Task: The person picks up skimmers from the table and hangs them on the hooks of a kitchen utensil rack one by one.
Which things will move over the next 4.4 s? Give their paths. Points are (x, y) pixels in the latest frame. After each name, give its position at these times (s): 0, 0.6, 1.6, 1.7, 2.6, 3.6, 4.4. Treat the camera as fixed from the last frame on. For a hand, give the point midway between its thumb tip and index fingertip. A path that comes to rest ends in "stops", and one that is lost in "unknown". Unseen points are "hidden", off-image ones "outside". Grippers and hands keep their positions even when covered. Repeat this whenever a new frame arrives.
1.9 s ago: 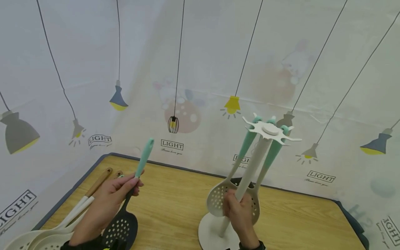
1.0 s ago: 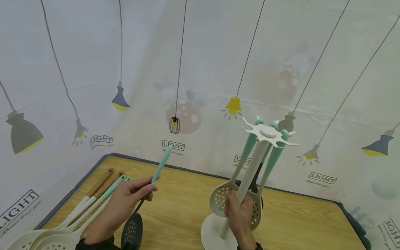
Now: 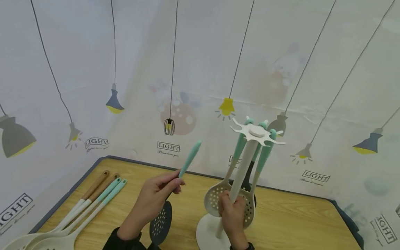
black skimmer with mint handle: (174, 187) (188, 160) (200, 161) (202, 161) (208, 168) (214, 169) (212, 170)
left hand: (183, 172) (198, 144) (213, 146) (213, 147) (219, 157) (215, 169) (195, 183)

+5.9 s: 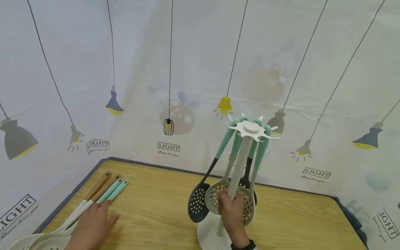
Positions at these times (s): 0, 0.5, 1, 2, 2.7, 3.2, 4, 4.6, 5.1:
white skimmer with mint handle: (105, 203) (103, 205) (103, 205) (106, 212) (116, 209) (122, 207) (137, 211) (143, 203) (154, 190)
left hand: (121, 203) (111, 208) (107, 210) (111, 211) (125, 207) (133, 198) (149, 194) (156, 188) (166, 177)

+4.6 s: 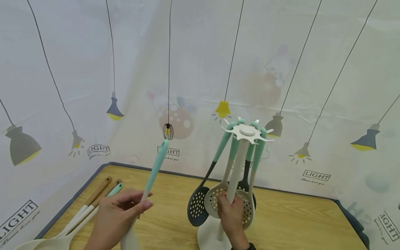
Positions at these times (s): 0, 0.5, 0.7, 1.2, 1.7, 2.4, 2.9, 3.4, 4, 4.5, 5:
white skimmer with mint handle: (141, 204) (151, 192) (159, 185) (177, 176) (184, 176) (191, 180) (199, 184) (204, 187) stops
left hand: (155, 191) (165, 180) (172, 175) (189, 168) (195, 169) (202, 173) (208, 177) (213, 182) (185, 185) (162, 195) (120, 200)

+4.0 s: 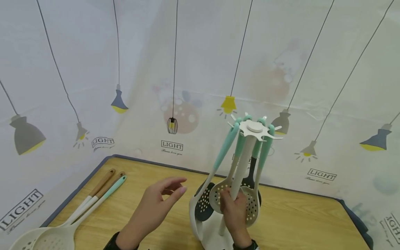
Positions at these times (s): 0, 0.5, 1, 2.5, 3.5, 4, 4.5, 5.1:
white skimmer with mint handle: (89, 212) (89, 212) (89, 212) (94, 206) (97, 208) (99, 207) (105, 205) (121, 205)
left hand: (189, 180) (165, 190) (124, 193) (98, 203) (104, 205) (109, 206) (117, 202) (133, 200)

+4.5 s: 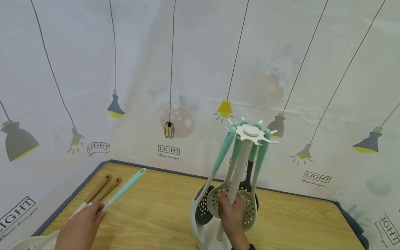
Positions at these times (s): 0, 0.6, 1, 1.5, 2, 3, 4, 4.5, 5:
white skimmer with mint handle: (101, 212) (118, 211) (126, 212) (136, 210) (147, 210) (191, 201) (202, 197) (205, 198) (206, 200)
left hand: (113, 208) (129, 206) (138, 205) (147, 205) (156, 205) (195, 201) (208, 197) (211, 198) (212, 200)

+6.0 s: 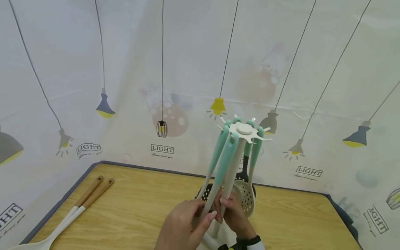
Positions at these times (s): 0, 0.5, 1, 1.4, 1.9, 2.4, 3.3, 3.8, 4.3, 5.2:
white utensil rack with hooks: (229, 181) (231, 181) (232, 182) (232, 181) (227, 182) (224, 183) stops
black skimmer with mint handle: (206, 192) (206, 192) (202, 197) (208, 193) (215, 169) stops
white skimmer with mint handle: (206, 181) (206, 181) (205, 182) (202, 180) (196, 179) (194, 179) stops
white skimmer with mint handle: (209, 203) (210, 203) (209, 201) (201, 193) (192, 190) (190, 190) stops
white skimmer with wooden handle: (75, 213) (75, 213) (75, 213) (75, 213) (75, 213) (75, 213) (75, 213) (73, 212) (74, 213) (81, 206)
left hand: (211, 206) (195, 200) (176, 195) (168, 192) (157, 188) (141, 184) (97, 199) (83, 208) (83, 210) (92, 201)
right hand: (219, 198) (219, 204) (216, 202) (216, 200) (211, 201) (207, 201) stops

